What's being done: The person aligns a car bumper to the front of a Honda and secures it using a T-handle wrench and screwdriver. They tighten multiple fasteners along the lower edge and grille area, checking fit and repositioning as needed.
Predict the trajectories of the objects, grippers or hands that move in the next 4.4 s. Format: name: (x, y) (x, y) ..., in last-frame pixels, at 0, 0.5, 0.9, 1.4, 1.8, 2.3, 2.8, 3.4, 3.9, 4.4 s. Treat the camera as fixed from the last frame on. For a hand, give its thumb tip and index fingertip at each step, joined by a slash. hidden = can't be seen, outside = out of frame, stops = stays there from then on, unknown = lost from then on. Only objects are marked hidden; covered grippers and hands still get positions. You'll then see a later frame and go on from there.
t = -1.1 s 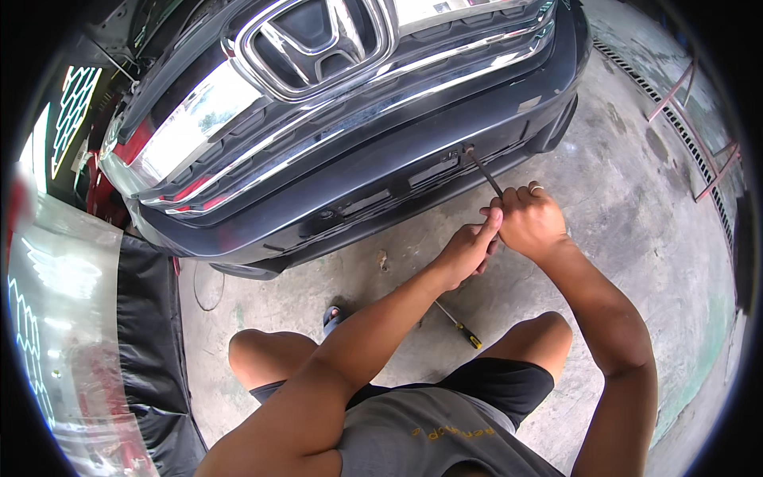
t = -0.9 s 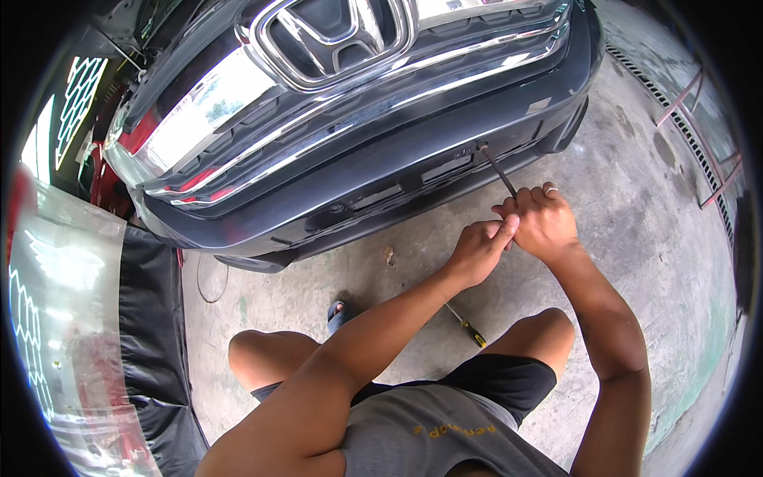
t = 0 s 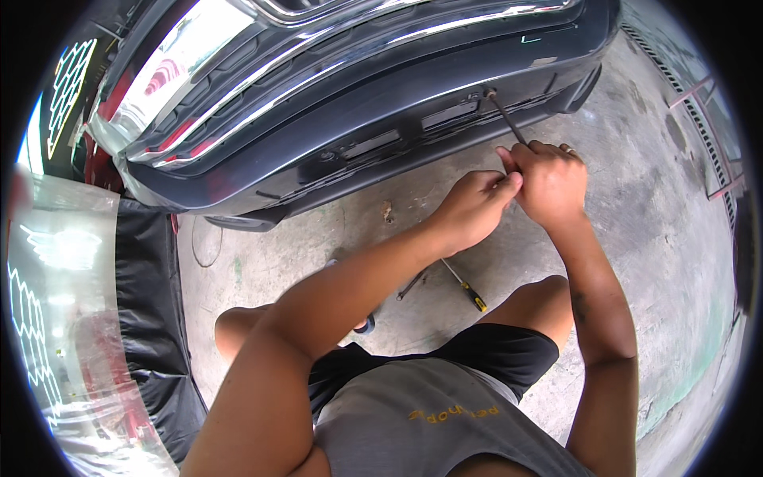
metal T-handle socket wrench: (516, 131) (579, 116) (572, 128) (597, 126) (606, 138) (621, 172) (651, 263) (628, 233) (516, 216) (460, 209)
left hand: (523, 175)/(505, 207) (519, 182)/(505, 195) (538, 166)/(519, 177) (542, 163)/(533, 149) (539, 152)/(540, 142) (544, 126)/(536, 104) (376, 136)/(385, 58) (369, 125)/(381, 55) (392, 133)/(398, 59) (380, 127)/(393, 61)
right hand: (501, 156)/(522, 169) (502, 151)/(520, 174) (507, 141)/(513, 169) (511, 151)/(506, 144) (511, 145)/(500, 148) (529, 128)/(524, 155) (593, 219)/(579, 243) (589, 204)/(575, 226) (463, 218)/(481, 231) (419, 290)/(428, 287)

